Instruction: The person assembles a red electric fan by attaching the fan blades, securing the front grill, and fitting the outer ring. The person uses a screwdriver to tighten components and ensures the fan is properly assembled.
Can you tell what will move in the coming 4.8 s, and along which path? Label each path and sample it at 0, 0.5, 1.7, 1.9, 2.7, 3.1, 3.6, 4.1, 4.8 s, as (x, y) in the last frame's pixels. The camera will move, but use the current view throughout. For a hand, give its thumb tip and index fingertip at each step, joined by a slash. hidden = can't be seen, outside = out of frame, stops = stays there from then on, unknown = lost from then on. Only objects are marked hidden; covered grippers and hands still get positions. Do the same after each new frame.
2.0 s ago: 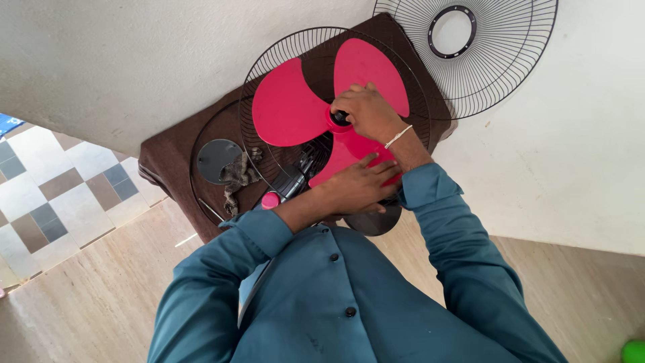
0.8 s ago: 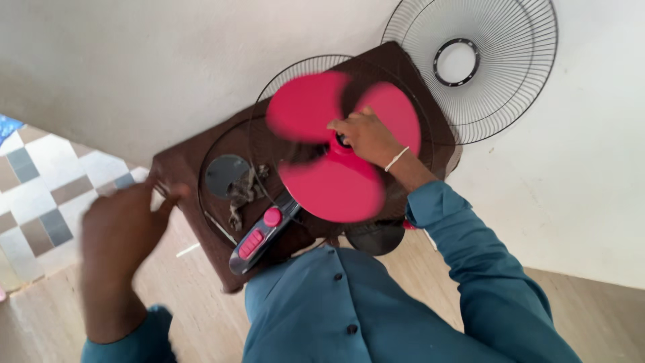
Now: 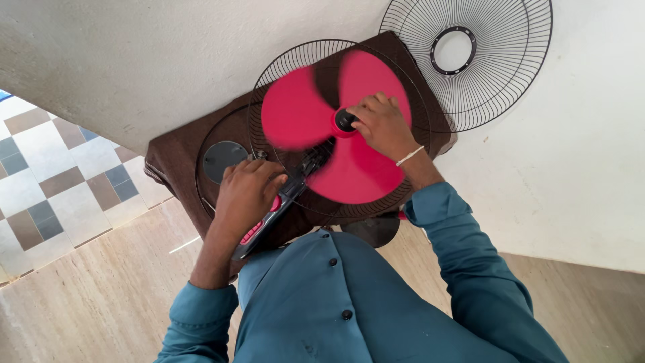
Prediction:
red three-blade fan propeller: (343, 125) (345, 126) (345, 128) (345, 128) (345, 127) (346, 128) (344, 130) (330, 134) (356, 131)
left hand: (283, 179)/(280, 172) (289, 187)/(285, 178) (287, 181)/(282, 174) (288, 180)/(283, 172) (294, 165)/(289, 153) (292, 165)/(288, 140) (275, 161)/(269, 143) (237, 192)/(221, 180) (283, 208)/(283, 186)
right hand: (353, 127)/(349, 113) (347, 129)/(346, 116) (347, 133)/(346, 118) (350, 126)/(349, 120) (344, 133)/(345, 115) (345, 133)/(342, 117) (347, 134)/(342, 117) (361, 170)/(373, 129) (240, 257)/(230, 248)

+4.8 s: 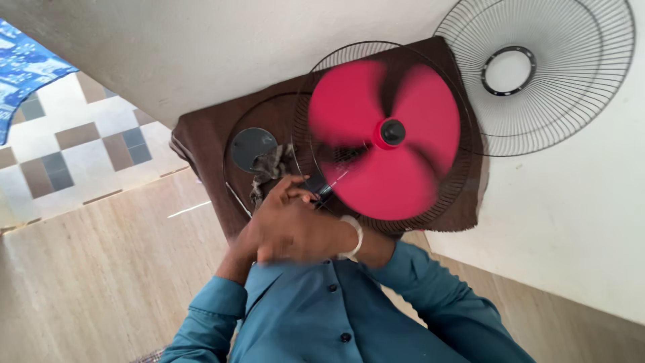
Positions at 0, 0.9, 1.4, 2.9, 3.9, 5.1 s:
red three-blade fan propeller: (389, 135) (389, 135) (378, 131) (364, 132) stops
left hand: (302, 200)/(304, 178) (289, 169)/(290, 171) (276, 158)/(276, 157) (288, 168)/(297, 169) (256, 139)/(262, 149) (366, 179)/(359, 131)
right hand: (266, 250)/(255, 239) (464, 168)/(471, 160) (432, 150)/(459, 129) (304, 241)/(299, 230) (536, 133)/(579, 126) (384, 174)/(405, 122)

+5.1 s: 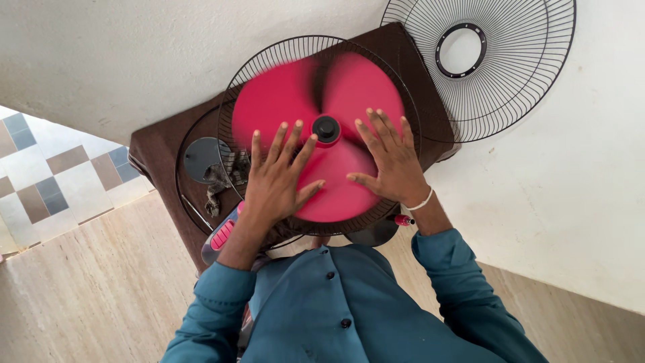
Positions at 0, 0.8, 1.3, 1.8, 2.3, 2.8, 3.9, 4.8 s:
left hand: (326, 183)/(314, 135) (322, 148)/(308, 106) (318, 146)/(306, 107) (304, 152)/(289, 117) (309, 159)/(295, 125) (265, 145)/(244, 116) (270, 145)/(252, 111) (291, 154)/(283, 118)
right hand: (345, 176)/(360, 121) (338, 144)/(352, 94) (353, 135)/(371, 92) (347, 156)/(374, 121) (349, 154)/(374, 121) (352, 167)/(368, 165) (399, 130)/(418, 100) (391, 137)/(407, 102)

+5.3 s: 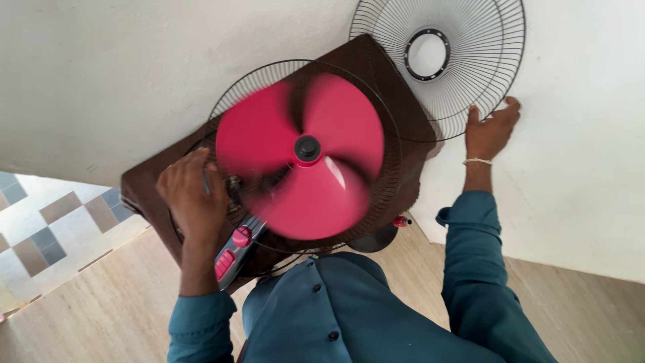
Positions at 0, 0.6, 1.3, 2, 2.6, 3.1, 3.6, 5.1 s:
black wire front grill: (427, 54) (423, 51) (448, 38) (232, 162) (206, 154) (192, 178) (217, 180) (306, 136)
left hand: (211, 166)/(205, 151) (201, 171)/(201, 167) (206, 173)/(208, 163) (207, 118)/(255, 65) (133, 141)/(188, 91) (157, 139)/(213, 86) (187, 132)/(229, 82) (216, 155)/(184, 130)
right hand: (473, 109)/(511, 98) (468, 99)/(482, 99) (514, 93)/(520, 96) (383, 275)/(384, 304) (303, 297)/(292, 243) (370, 182)/(396, 137) (424, 180)/(421, 159) (406, 164)/(405, 146)

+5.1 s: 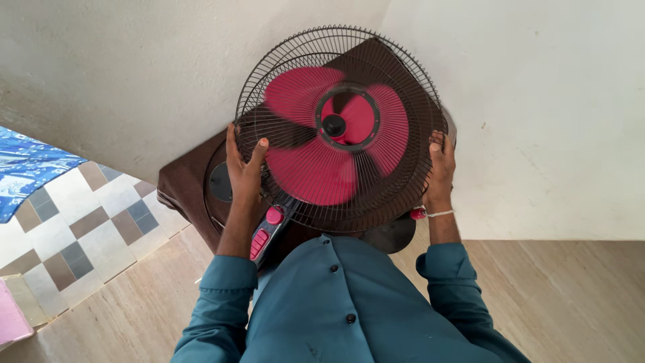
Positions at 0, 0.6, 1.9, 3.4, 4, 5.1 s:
right hand: (434, 145)/(431, 131) (423, 142)/(426, 132) (417, 143)/(418, 134) stops

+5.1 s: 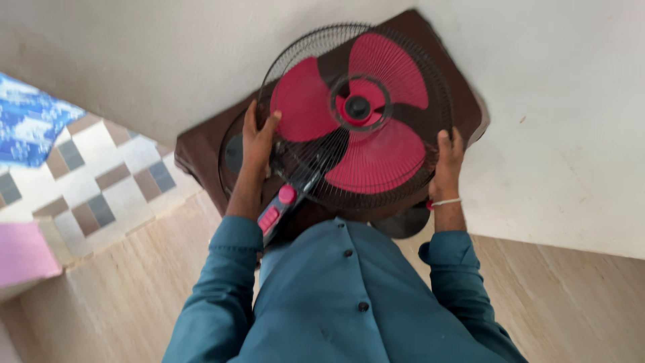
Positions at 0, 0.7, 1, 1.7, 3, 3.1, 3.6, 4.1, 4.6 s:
black wire front grill: (361, 103) (364, 98) (363, 99) (364, 98) (363, 95) (364, 95) (362, 92) (357, 73) (357, 75)
left hand: (277, 111)/(254, 99) (260, 114)/(260, 105) (263, 118)/(264, 105) (266, 116)/(260, 105) (268, 115)/(258, 102) (268, 115)/(257, 102) (261, 113)/(257, 103) (268, 114)/(258, 102) (272, 116)/(253, 103)
right hand: (444, 130)/(443, 121) (451, 136)/(439, 121) (452, 133)/(445, 117) (443, 126)/(445, 112) (444, 124)/(448, 112) (444, 125)/(448, 113) (453, 128)/(461, 121) (449, 131)/(457, 119) (445, 133)/(447, 116)

